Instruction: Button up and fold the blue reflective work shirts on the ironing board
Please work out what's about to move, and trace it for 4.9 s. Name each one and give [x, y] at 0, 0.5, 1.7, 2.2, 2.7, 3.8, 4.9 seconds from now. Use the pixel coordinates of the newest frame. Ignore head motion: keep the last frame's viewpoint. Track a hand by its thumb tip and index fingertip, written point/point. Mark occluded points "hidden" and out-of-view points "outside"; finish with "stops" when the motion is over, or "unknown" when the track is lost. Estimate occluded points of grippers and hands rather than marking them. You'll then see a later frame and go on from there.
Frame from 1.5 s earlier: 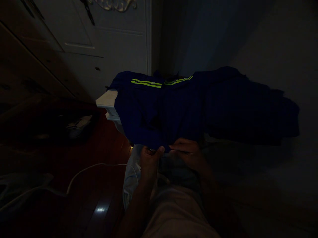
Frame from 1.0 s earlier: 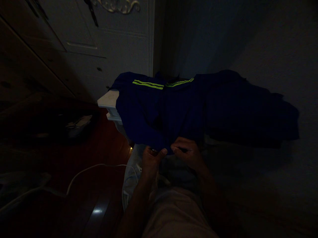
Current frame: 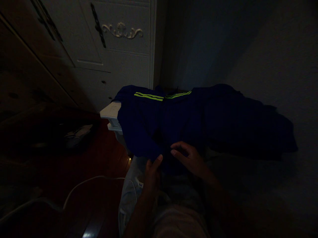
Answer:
left hand: [161, 155]/[159, 151] [158, 152]/[158, 151] [163, 141]/[152, 139] [165, 145]/[158, 142] [165, 142]/[154, 139] [163, 139]/[157, 136] [164, 138]/[160, 136]
right hand: [172, 151]/[170, 148] [164, 146]/[165, 138] [168, 143]/[168, 136] [168, 143]/[168, 136] [169, 141]/[168, 133] [168, 139]/[167, 139] [170, 136]/[167, 138]

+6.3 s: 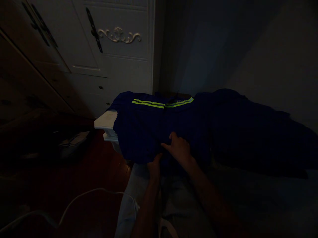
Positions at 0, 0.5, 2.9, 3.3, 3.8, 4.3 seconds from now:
left hand: [161, 152]/[157, 150] [160, 143]/[151, 140] [160, 142]/[162, 136] [161, 138]/[164, 137] [161, 135]/[158, 128] [162, 135]/[163, 132]

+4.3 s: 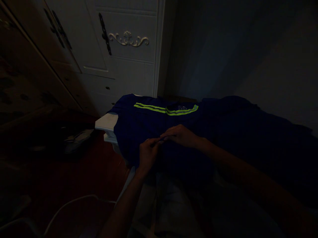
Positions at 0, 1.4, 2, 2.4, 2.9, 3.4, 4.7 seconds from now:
left hand: [162, 142]/[163, 138] [161, 141]/[163, 139] [161, 142]/[163, 141] [164, 140]/[163, 140] [161, 139]/[162, 140] [163, 138]/[163, 139] [162, 130]/[160, 130]
right hand: [164, 139]/[159, 139] [164, 138]/[161, 136] [166, 138]/[160, 140] [164, 137]/[159, 138] [163, 141]/[161, 139] [166, 143]/[165, 144] [167, 120]/[166, 118]

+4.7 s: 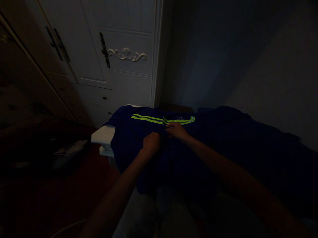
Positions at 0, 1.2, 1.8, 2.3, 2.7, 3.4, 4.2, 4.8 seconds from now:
left hand: [162, 141]/[159, 141] [159, 140]/[162, 142] [161, 135]/[164, 137] [166, 138]/[165, 139] [161, 139]/[164, 139] [160, 134]/[162, 137] [161, 128]/[158, 136] [161, 132]/[159, 137]
right hand: [166, 131]/[165, 128] [165, 136]/[163, 138] [164, 138]/[159, 136] [163, 139]/[161, 137] [166, 138]/[162, 137] [164, 138]/[160, 133] [164, 137]/[163, 138] [162, 135]/[160, 133]

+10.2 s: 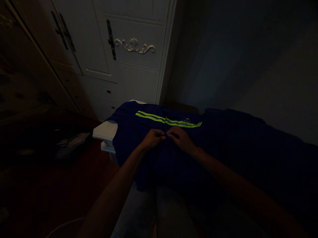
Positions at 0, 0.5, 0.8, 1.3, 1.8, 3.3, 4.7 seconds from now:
left hand: [166, 138]/[165, 138] [165, 137]/[165, 137] [166, 137]/[166, 137] [164, 137]/[167, 140] [165, 137]/[166, 142] [161, 131]/[160, 131] [172, 126]/[167, 121]
right hand: [168, 134]/[167, 136] [168, 138]/[166, 136] [168, 137]/[167, 136] [168, 138]/[169, 138] [167, 139]/[169, 139] [173, 134]/[171, 134] [183, 114]/[186, 117]

